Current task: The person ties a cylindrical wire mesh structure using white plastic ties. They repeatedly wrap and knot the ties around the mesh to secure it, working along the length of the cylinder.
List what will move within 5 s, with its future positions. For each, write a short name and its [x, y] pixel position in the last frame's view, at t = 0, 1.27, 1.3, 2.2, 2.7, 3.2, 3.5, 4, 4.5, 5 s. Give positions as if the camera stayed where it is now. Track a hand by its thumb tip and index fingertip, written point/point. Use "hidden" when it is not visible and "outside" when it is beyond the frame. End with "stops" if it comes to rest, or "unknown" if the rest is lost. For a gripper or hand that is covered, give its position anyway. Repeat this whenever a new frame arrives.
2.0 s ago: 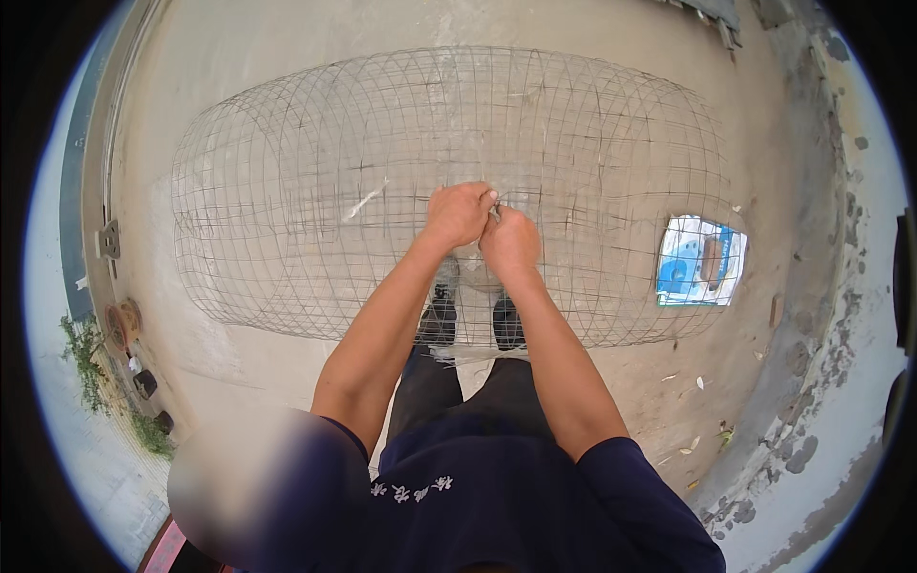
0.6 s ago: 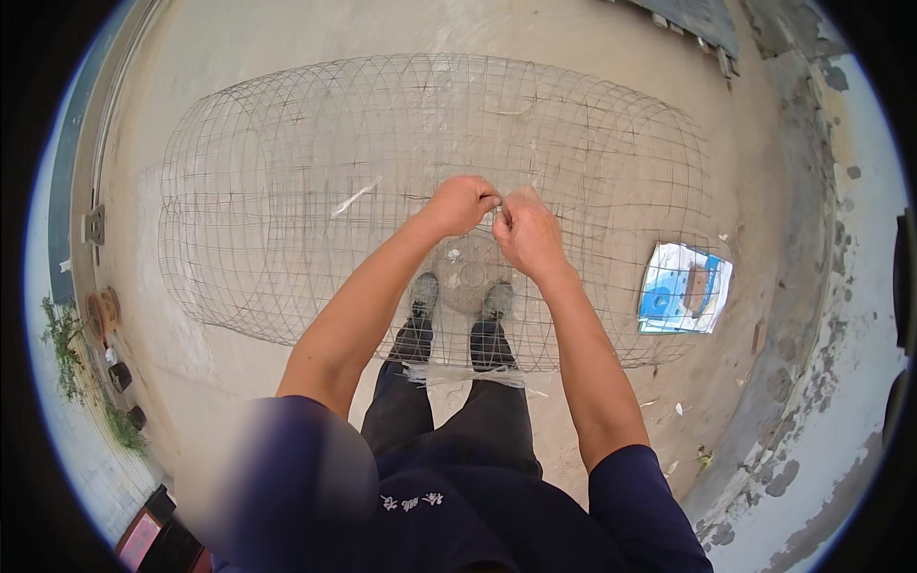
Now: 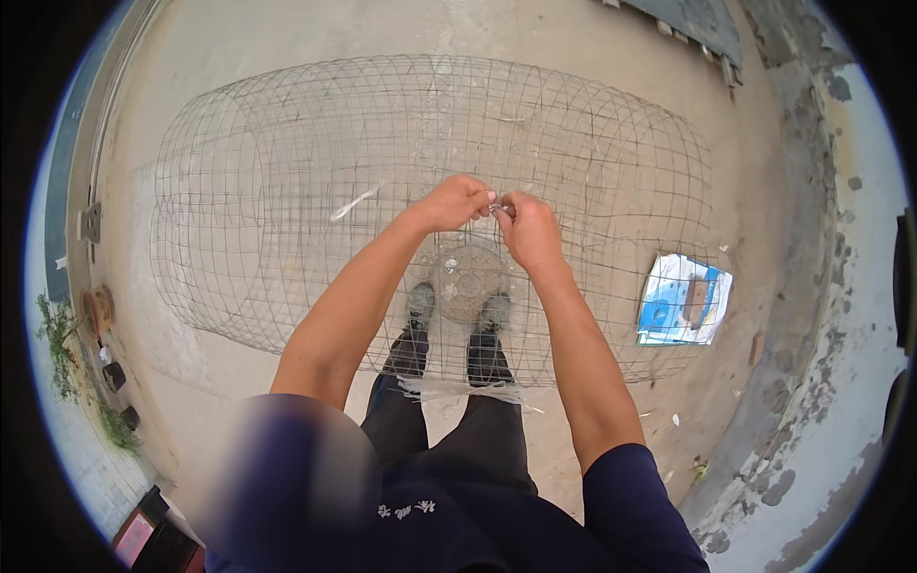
white plastic tie: [496, 206] [495, 193] [495, 193] [503, 190] [511, 184] [491, 188] stops
left hand: [494, 198]/[489, 211] [485, 192]/[489, 186] [483, 193]/[488, 187] [492, 185]/[487, 183] [492, 198]/[495, 195] [489, 193]/[484, 176] [486, 195]/[490, 178] [483, 199]/[487, 184] [478, 189]/[485, 173] [481, 190]/[495, 181]
right hand: [500, 212]/[506, 204] [498, 195]/[501, 197] [499, 193]/[503, 197] [520, 232]/[528, 238] [528, 159]/[534, 165] [500, 197]/[498, 198] [493, 222]/[496, 220] [494, 223]/[497, 207] [489, 198]/[494, 189] [490, 193]/[500, 193]

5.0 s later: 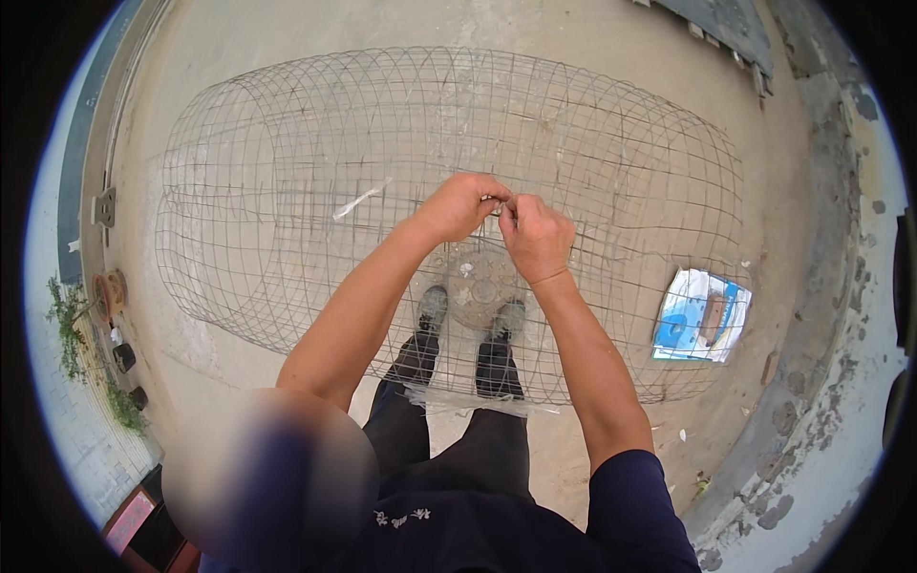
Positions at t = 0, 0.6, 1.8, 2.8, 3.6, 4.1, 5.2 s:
wire mesh cylinder: [453, 218] [453, 218] [453, 242] [460, 205] stops
bundle of white plastic ties: [468, 401] [468, 401] [472, 406] [497, 241] [474, 253] [480, 259] [445, 241]
white plastic tie: [504, 206] [510, 214] [502, 172] stops
long translucent plastic strip: hidden hidden hidden hidden [533, 173] [644, 210] [704, 260]
left hand: [496, 205]/[512, 196] [492, 199]/[492, 197] [486, 215]/[498, 198] [492, 233]/[480, 228] [487, 259]/[474, 249] [487, 261]/[478, 251] [442, 238]/[413, 221]
right hand: [505, 209]/[516, 211] [524, 235]/[532, 236] [476, 400]/[474, 409] [520, 231]/[524, 222] [532, 193]/[532, 201] [738, 249]/[726, 231] [714, 266]/[701, 264]

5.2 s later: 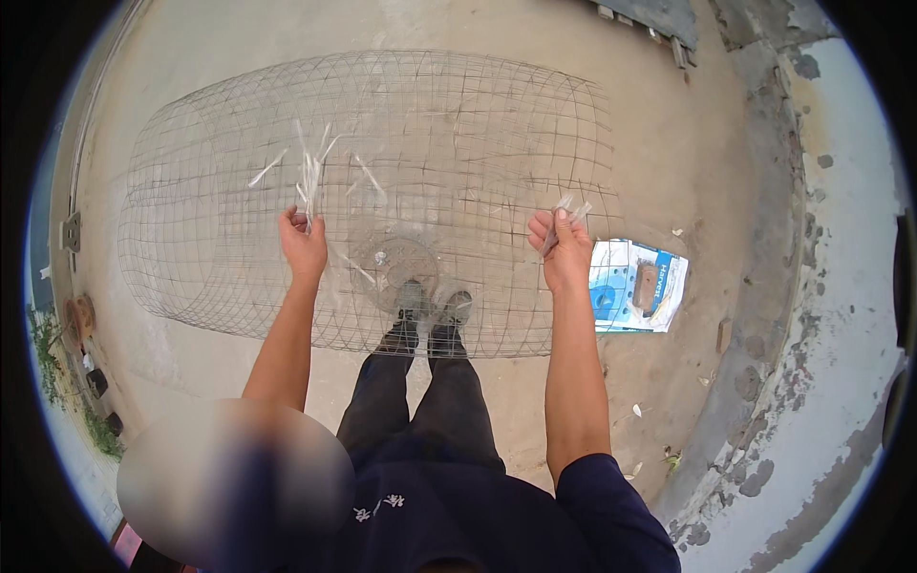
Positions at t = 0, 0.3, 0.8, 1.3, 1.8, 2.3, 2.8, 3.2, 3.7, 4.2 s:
wire mesh cylinder: [384, 201] [384, 201] [384, 201] [369, 207] [372, 204] [383, 212] [390, 214] [380, 214] [362, 217] [375, 213]
bundle of white plastic ties: [309, 215] [309, 207] [308, 201] [291, 218] stops
long translucent plastic strip: [570, 208] [558, 470] [638, 419] stops
left hand: [318, 217]/[296, 206] [315, 213]/[291, 200] [312, 207]/[280, 200] [416, 170]/[414, 147] [434, 156]/[436, 144] [427, 181]/[424, 174] [422, 197]/[421, 191] [440, 189]/[443, 160] [486, 205]/[475, 203] [479, 203]/[472, 194]
right hand: [560, 205]/[549, 207] [521, 494]/[533, 461] [537, 180]/[551, 170] [517, 208]/[538, 198] [518, 205]/[541, 192] [579, 220]/[601, 210] [604, 204]/[615, 202] [598, 197]/[614, 202] [606, 211]/[624, 207] [604, 207]/[619, 224]

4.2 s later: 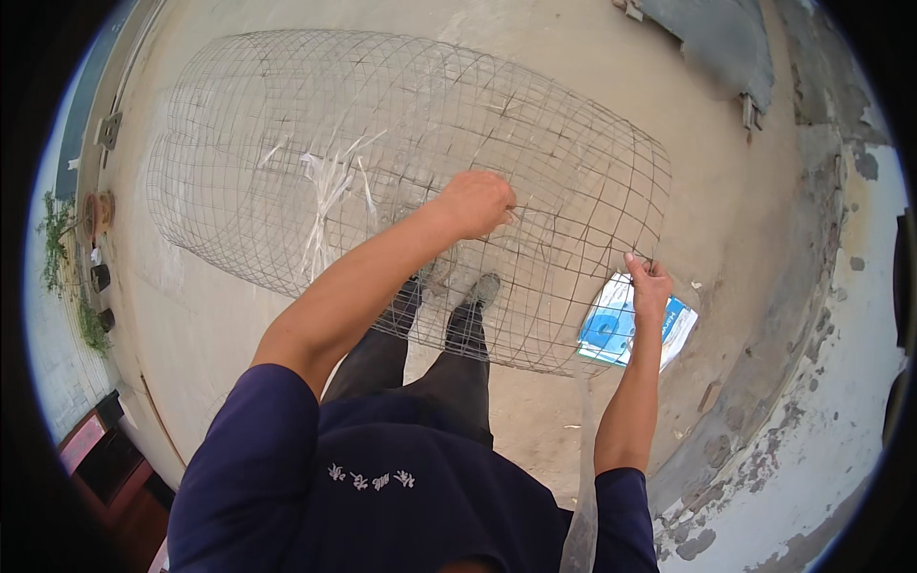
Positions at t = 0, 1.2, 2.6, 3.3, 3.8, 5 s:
white plastic tie: hidden hidden [505, 224] [486, 233] [497, 218] [519, 189]
left hand: [511, 218]/[507, 207] [497, 217]/[506, 209] [498, 213]/[511, 199] [494, 208]/[511, 185] [495, 205]/[507, 179] [503, 206]/[507, 201]
right hand: [629, 253]/[638, 272] [647, 268]/[674, 278] [504, 223]/[500, 230] [494, 226]/[483, 226] [498, 215]/[489, 208] [527, 179]/[533, 178]

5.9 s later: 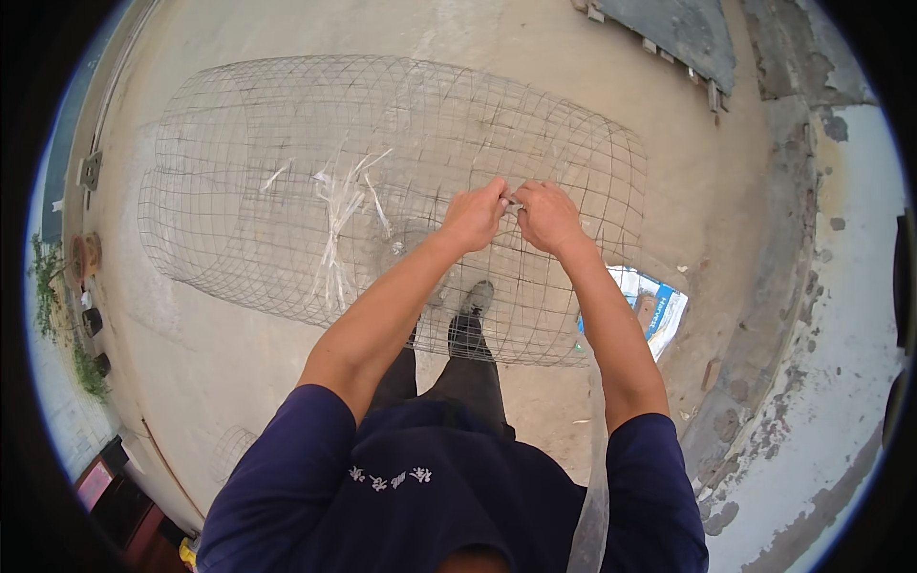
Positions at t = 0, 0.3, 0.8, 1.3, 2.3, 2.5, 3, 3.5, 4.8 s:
white plastic tie: [512, 202] [507, 208] [509, 202] [517, 203] [518, 198] [514, 197] [513, 203] [497, 235] [511, 202]
right hand: [521, 216]/[517, 203] [515, 227]/[516, 216] [510, 213]/[512, 197] [520, 215]/[523, 184] [512, 220]/[517, 221] [512, 220]/[517, 227] [515, 220]/[522, 225] [492, 263]/[496, 276] [509, 205]/[522, 201]

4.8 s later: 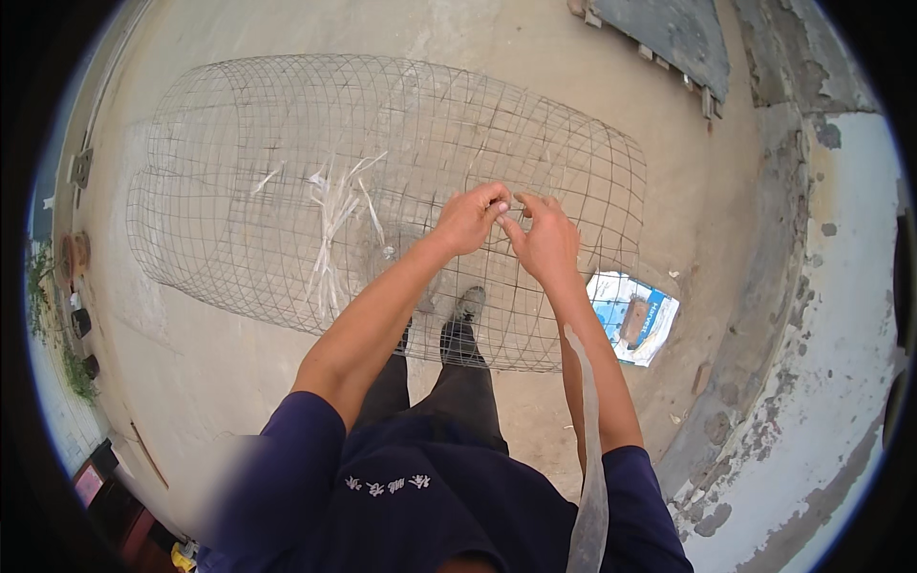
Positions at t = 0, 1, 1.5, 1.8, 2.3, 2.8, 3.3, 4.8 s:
wire mesh cylinder: [391, 203] [394, 203] [393, 207] [392, 206] [364, 207] [385, 208] [382, 207] [401, 203]
white plastic tie: [510, 211] [514, 225] [497, 238] [515, 220] [527, 204] [520, 205] [508, 216] [499, 226]
left hand: [504, 204]/[502, 202] [502, 212]/[499, 212] [491, 221]/[501, 215] [499, 226]/[503, 221] [505, 218]/[499, 217] [503, 216]/[498, 214] [503, 215]/[499, 213] [502, 204]/[500, 205]
right hand: [509, 214]/[521, 210] [521, 241]/[524, 244] [490, 273]/[496, 285] [527, 194]/[536, 205] [559, 198]/[555, 193] [537, 210]/[534, 201] [512, 221]/[516, 217] [501, 247]/[492, 269]

